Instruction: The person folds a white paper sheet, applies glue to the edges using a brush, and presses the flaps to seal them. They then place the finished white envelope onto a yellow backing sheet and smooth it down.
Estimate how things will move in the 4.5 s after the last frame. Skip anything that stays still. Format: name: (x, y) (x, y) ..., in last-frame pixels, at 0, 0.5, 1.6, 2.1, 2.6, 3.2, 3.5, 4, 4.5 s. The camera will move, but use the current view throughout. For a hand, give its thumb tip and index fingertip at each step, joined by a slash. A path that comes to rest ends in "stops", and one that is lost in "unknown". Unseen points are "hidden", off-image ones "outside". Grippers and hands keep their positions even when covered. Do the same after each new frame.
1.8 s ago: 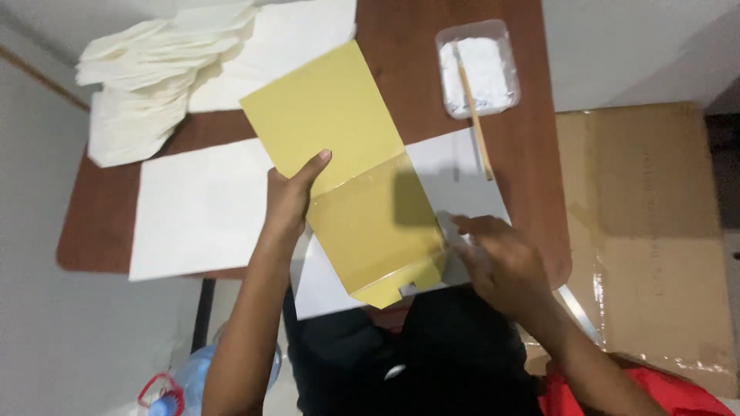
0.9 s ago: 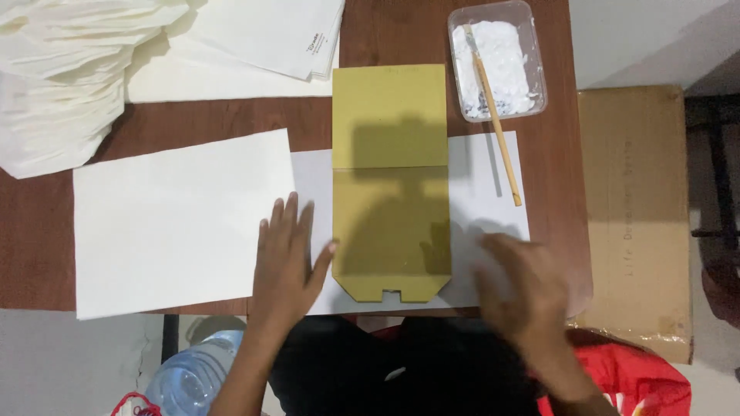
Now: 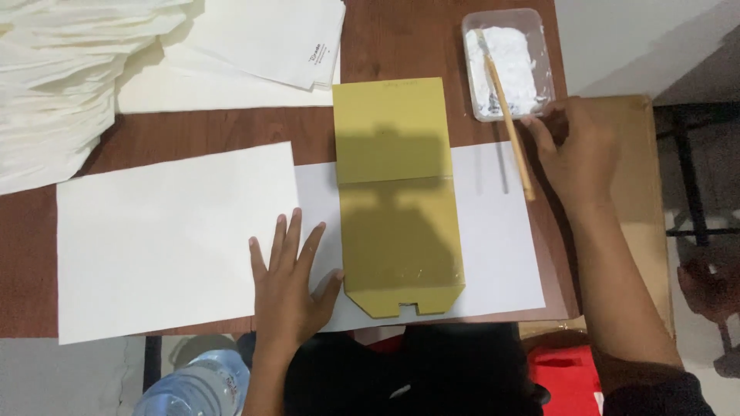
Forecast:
yellow cardboard template: (398, 194) (399, 194) (412, 192) (415, 175) (419, 168) (418, 167) (420, 168) (421, 171) (409, 168)
white paper sheet: (486, 231) (486, 231) (486, 231) (343, 241) (355, 247) (354, 247) (354, 247) (354, 247) (347, 244)
left hand: (339, 271)/(323, 224) (354, 281)/(321, 222) (337, 280)/(304, 225) (338, 280)/(301, 224) (341, 297)/(300, 225) (342, 296)/(298, 224) (343, 296)/(297, 225) (343, 295)/(296, 224) (340, 284)/(309, 216)
right hand: (526, 117)/(545, 114) (480, 278)/(487, 272) (465, 293)/(446, 265) (446, 278)/(447, 249) (464, 261)/(457, 254) (461, 258)/(449, 257) (456, 259)/(447, 258) (456, 264)/(445, 265) (440, 273)/(439, 257)

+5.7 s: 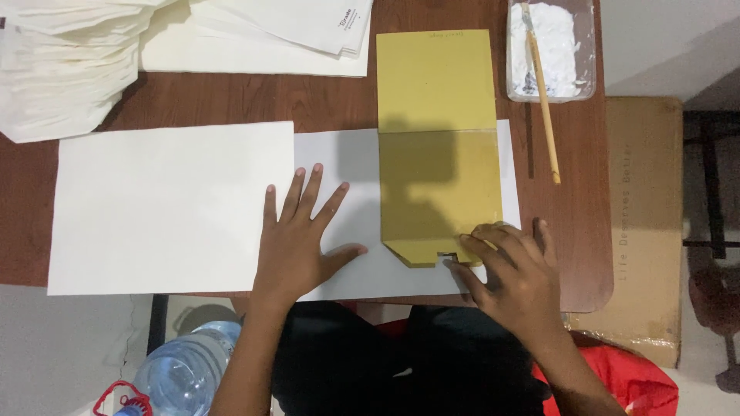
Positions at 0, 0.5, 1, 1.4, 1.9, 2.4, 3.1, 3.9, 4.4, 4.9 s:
white paper sheet: (368, 215) (384, 210) stops
left hand: (365, 250)/(347, 186) (367, 250)/(346, 186) (366, 249)/(345, 184) (366, 249)/(345, 184) (366, 249)/(346, 185) (368, 248)/(343, 186) (368, 248)/(341, 187) (388, 256)/(372, 190) (388, 255)/(386, 206) (389, 260)/(387, 207)
right hand: (457, 263)/(464, 243) (459, 262)/(466, 238) (458, 263)/(468, 238) (459, 259)/(470, 234) (458, 259)/(478, 229) (462, 259)/(470, 238) (463, 261)/(474, 239) (459, 263)/(467, 245) (460, 262)/(465, 241) (464, 263)/(471, 229)

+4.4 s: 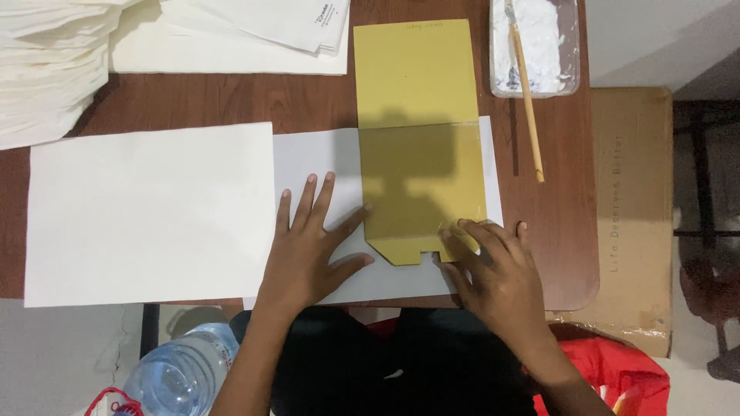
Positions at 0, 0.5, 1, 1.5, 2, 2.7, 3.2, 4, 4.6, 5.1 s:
yellow cardboard template: (420, 140) (420, 139) (420, 138) (410, 90) stops
white paper sheet: (353, 196) (353, 196) (353, 196) (353, 196) (340, 243) (362, 271) (461, 221) (457, 220) (429, 212) (425, 213)
left hand: (371, 257)/(368, 207) (372, 263)/(370, 208) (375, 263)/(357, 194) (302, 303)/(257, 286) (319, 306)/(274, 285) (320, 286)/(258, 257) (450, 287)/(469, 273) (445, 290)/(451, 271) (377, 206)/(374, 151) (373, 208)/(371, 154)
right hand: (445, 263)/(449, 242) (449, 265)/(454, 230) (450, 263)/(455, 233) (450, 274)/(464, 231) (444, 267)/(455, 238) (440, 267)/(461, 237) (505, 264)/(511, 219) (480, 251)/(479, 231) (442, 221)/(457, 201) (408, 195)/(409, 143)

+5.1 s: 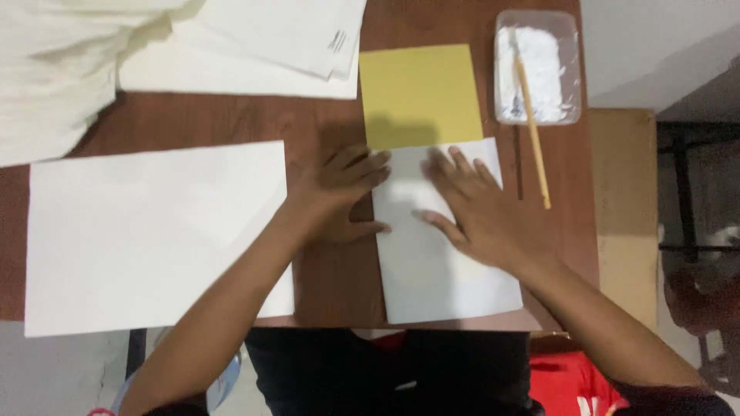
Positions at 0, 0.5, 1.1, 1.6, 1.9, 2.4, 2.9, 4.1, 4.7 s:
left hand: (385, 229)/(385, 176) (386, 233)/(380, 179) (385, 223)/(380, 178) (388, 237)/(383, 176) (389, 234)/(389, 173) (389, 239)/(399, 175) (392, 236)/(403, 168) (444, 226)/(452, 173) (468, 203)/(471, 154)
right hand: (422, 218)/(423, 166) (413, 255)/(374, 227) (412, 331)/(366, 273) (435, 350)/(385, 316) (442, 343)/(396, 314) (465, 231)/(457, 186) (468, 223)/(466, 185) (529, 263)/(539, 250) (510, 244)/(519, 234)

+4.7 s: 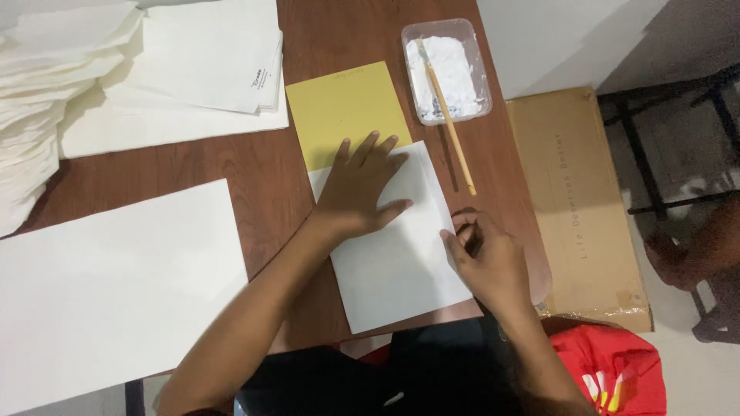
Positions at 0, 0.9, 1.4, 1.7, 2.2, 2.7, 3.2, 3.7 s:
white paper sheet: (391, 240) (383, 243) (387, 242) (387, 239) (382, 240) (377, 240) stops
left hand: (408, 205)/(403, 159) (409, 202)/(411, 148) (405, 196)/(411, 157) (400, 182)/(409, 155) (401, 178)/(404, 153) (412, 185)/(404, 153) (428, 199)/(407, 157) (428, 202)/(405, 157)
right hand: (449, 236)/(458, 224) (454, 257)/(445, 241) (443, 278)/(460, 249) (455, 280)/(465, 240) (451, 290)/(439, 261) (447, 328)/(434, 297) (468, 295)/(448, 288) (442, 305)/(421, 274)

